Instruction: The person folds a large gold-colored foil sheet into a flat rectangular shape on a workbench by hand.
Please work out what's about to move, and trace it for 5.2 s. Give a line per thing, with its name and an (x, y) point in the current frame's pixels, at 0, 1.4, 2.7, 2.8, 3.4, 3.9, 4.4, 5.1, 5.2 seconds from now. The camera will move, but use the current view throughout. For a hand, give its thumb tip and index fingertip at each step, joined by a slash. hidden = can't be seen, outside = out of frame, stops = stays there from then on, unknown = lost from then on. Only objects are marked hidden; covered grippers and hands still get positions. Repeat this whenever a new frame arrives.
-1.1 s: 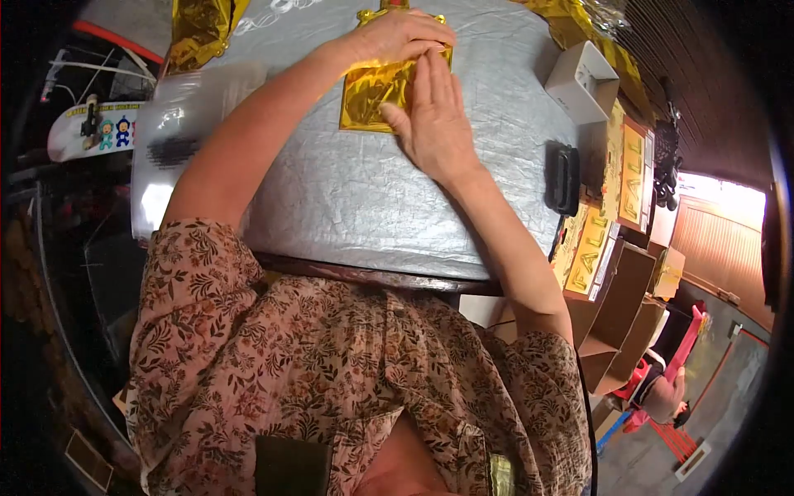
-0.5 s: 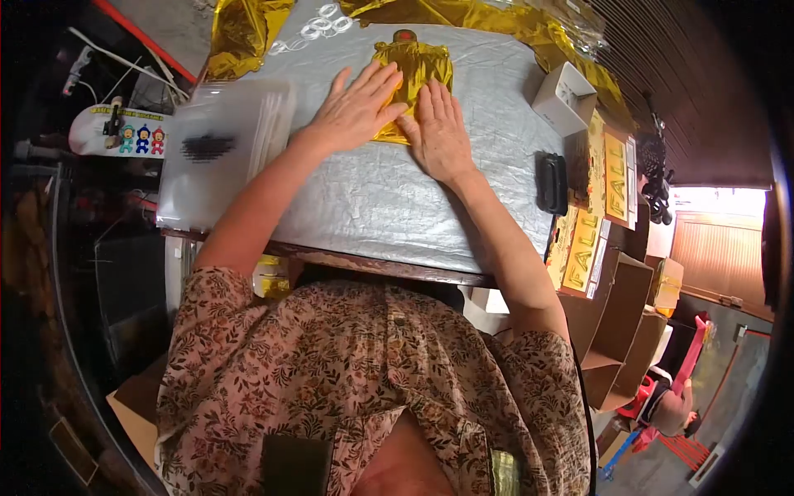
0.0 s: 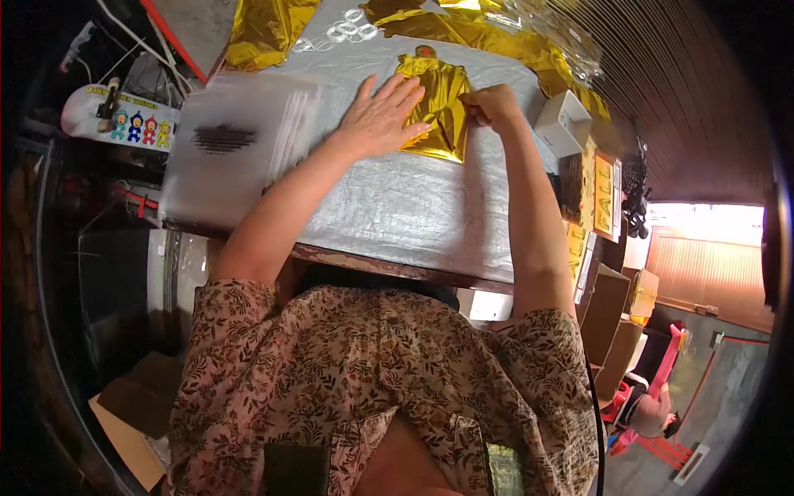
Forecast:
gold foil balloon sheet: (433, 108) (440, 180) (440, 180) (438, 180) (438, 180) (438, 176) (440, 153) stops
left hand: (424, 124)/(418, 85) (396, 176)/(414, 169) (389, 174)/(405, 170) (389, 176)/(406, 172) (388, 178)/(398, 174) (387, 183)/(402, 176) (407, 179)/(397, 171) (407, 167)/(386, 169) (406, 167)/(385, 168)
right hand: (461, 95)/(470, 103) (474, 200)/(472, 190) (475, 202)/(474, 191) (474, 201)/(473, 190) (473, 199)/(474, 188) (472, 201)/(472, 190) (469, 192)/(470, 183) (471, 181)/(470, 181) (470, 181)/(470, 180)

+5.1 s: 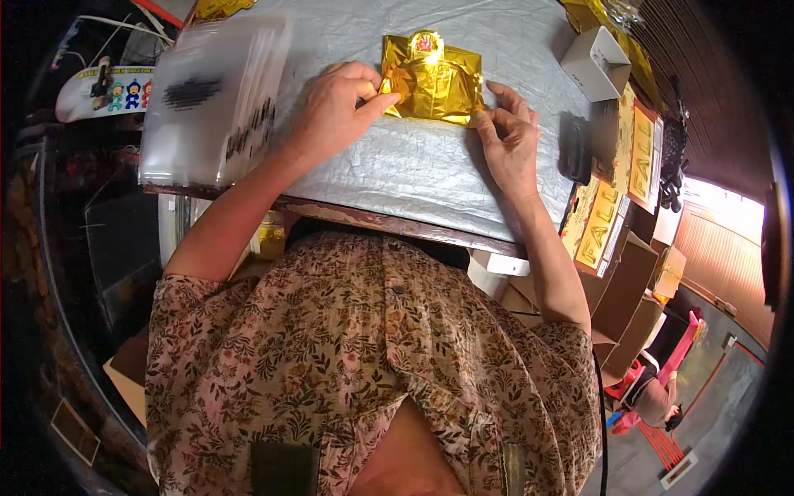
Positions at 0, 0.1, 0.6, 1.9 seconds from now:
gold foil balloon sheet: (432, 81) (432, 82) (432, 84) (429, 113)
left hand: (393, 100)/(368, 103) (392, 99)/(367, 103) (392, 101)/(364, 106) (365, 94)/(399, 84)
right hand: (477, 118)/(477, 118) (477, 118)/(477, 117) (470, 114)/(476, 119) (471, 157)/(479, 121)

